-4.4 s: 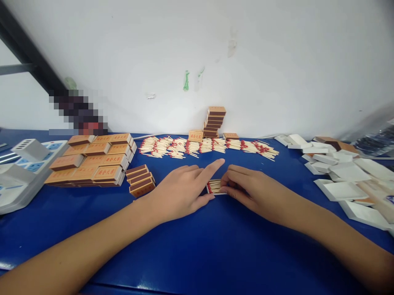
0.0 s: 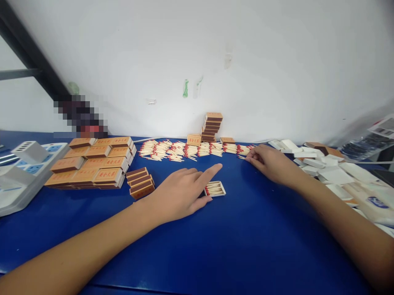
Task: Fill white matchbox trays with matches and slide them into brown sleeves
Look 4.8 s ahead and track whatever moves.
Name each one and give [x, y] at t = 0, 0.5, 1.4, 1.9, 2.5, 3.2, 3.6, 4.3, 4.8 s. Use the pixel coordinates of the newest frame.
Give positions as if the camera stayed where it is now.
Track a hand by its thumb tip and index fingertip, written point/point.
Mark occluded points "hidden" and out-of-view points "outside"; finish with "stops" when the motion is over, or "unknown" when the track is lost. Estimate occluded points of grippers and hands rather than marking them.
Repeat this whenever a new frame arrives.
red-tipped matches: [243, 158] [244, 160] [228, 168] [214, 187] hidden hidden hidden hidden hidden
red-tipped matches: hidden hidden hidden hidden hidden [257, 158] [231, 171] [214, 187] hidden
right hand: [247, 158]/[250, 161] [248, 160]/[251, 163] [236, 167]/[238, 171] [225, 185]/[223, 189] [236, 165]/[236, 170] [261, 158]/[265, 164] [236, 170]/[238, 173] [224, 185]/[222, 188] [227, 176]/[223, 180]

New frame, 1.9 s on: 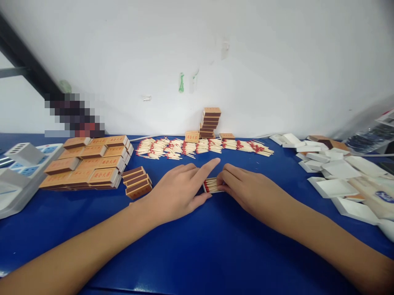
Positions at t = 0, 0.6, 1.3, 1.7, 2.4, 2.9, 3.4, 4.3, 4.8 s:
red-tipped matches: hidden hidden [257, 154] [231, 168] [213, 185] hidden hidden hidden hidden
red-tipped matches: hidden hidden hidden hidden hidden hidden [218, 155] [221, 164] [221, 164]
right hand: [225, 183]/[222, 188] [235, 163]/[235, 167] [262, 154]/[266, 159] [235, 167]/[237, 170] [223, 183]/[221, 186] [226, 174]/[222, 178] [224, 158]/[219, 156] [225, 164]/[225, 165] [225, 163]/[224, 163]

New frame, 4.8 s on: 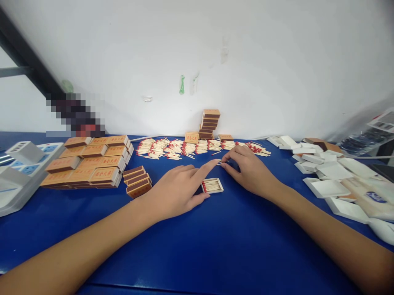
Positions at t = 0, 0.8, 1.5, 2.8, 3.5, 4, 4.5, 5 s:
red-tipped matches: [219, 164] [210, 180] [210, 180] hidden hidden hidden hidden hidden
red-tipped matches: hidden hidden hidden [222, 164] [220, 165] [218, 167] [219, 166] [211, 179]
right hand: [223, 163]/[223, 163] [217, 176]/[216, 180] [217, 178]/[216, 182] [228, 162]/[230, 166] [225, 164]/[227, 167] [223, 165]/[226, 169] [225, 164]/[228, 168] [218, 178]/[221, 182]

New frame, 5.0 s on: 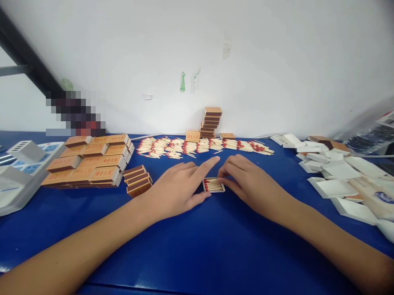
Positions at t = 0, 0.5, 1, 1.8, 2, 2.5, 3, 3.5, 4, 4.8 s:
white matchbox tray: [214, 186] [214, 186] [214, 186] [214, 186] [214, 186] [214, 186] [212, 188] [213, 188] [217, 189] [217, 200]
brown matchbox sleeve: hidden hidden hidden hidden hidden hidden hidden hidden [140, 212] [161, 211]
left hand: [207, 192]/[218, 160] [207, 194]/[217, 162] [207, 194]/[219, 164] [210, 195]/[207, 187] [210, 195]/[208, 187] [211, 196]/[208, 187] [210, 195]/[213, 176] [210, 196]/[212, 177] [158, 170]/[153, 155] [166, 220]/[163, 200]
right hand: [220, 178]/[222, 182] [219, 180]/[222, 184] [219, 179]/[219, 184] [221, 179]/[221, 182] [220, 181]/[217, 184] [219, 184]/[214, 185] [218, 185]/[219, 189] [217, 191]/[216, 179] [221, 196]/[212, 177] [217, 204]/[214, 189]

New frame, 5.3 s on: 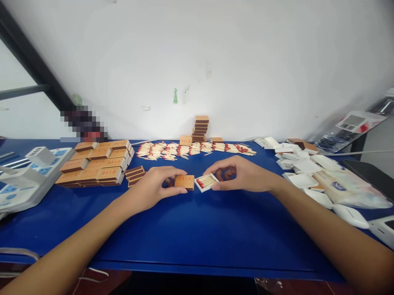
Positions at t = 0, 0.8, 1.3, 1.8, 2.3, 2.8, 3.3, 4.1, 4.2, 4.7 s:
white matchbox tray: [206, 182] [204, 179] [202, 176] [201, 174] [201, 176] [201, 177] [198, 174] [196, 173] [194, 174] hidden
left hand: [188, 190]/[189, 176] [189, 193]/[191, 176] [188, 193]/[188, 175] [187, 191]/[187, 173] [185, 185]/[187, 170] [186, 186]/[188, 169] [189, 186]/[187, 167] [196, 186]/[193, 169] [196, 187]/[194, 169] [194, 189]/[193, 171]
right hand: [212, 189]/[202, 180] [206, 185]/[200, 175] [204, 182]/[198, 173] [203, 181]/[195, 167] [205, 183]/[190, 174] [203, 185]/[192, 176] [196, 183]/[195, 158] [197, 186]/[193, 156] [196, 188]/[190, 159] [202, 177]/[200, 155]

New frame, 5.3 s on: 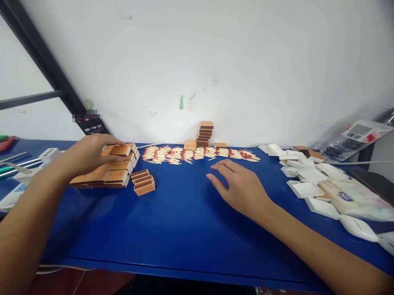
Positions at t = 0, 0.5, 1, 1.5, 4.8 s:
left hand: [130, 153]/[124, 146] [134, 154]/[133, 150] [148, 160]/[146, 156] [191, 153]/[191, 152] [208, 195]/[207, 188]
right hand: [211, 175]/[211, 169] [210, 176]/[209, 171] [211, 176]/[210, 174] [234, 158]/[234, 162] [249, 176]/[259, 179]

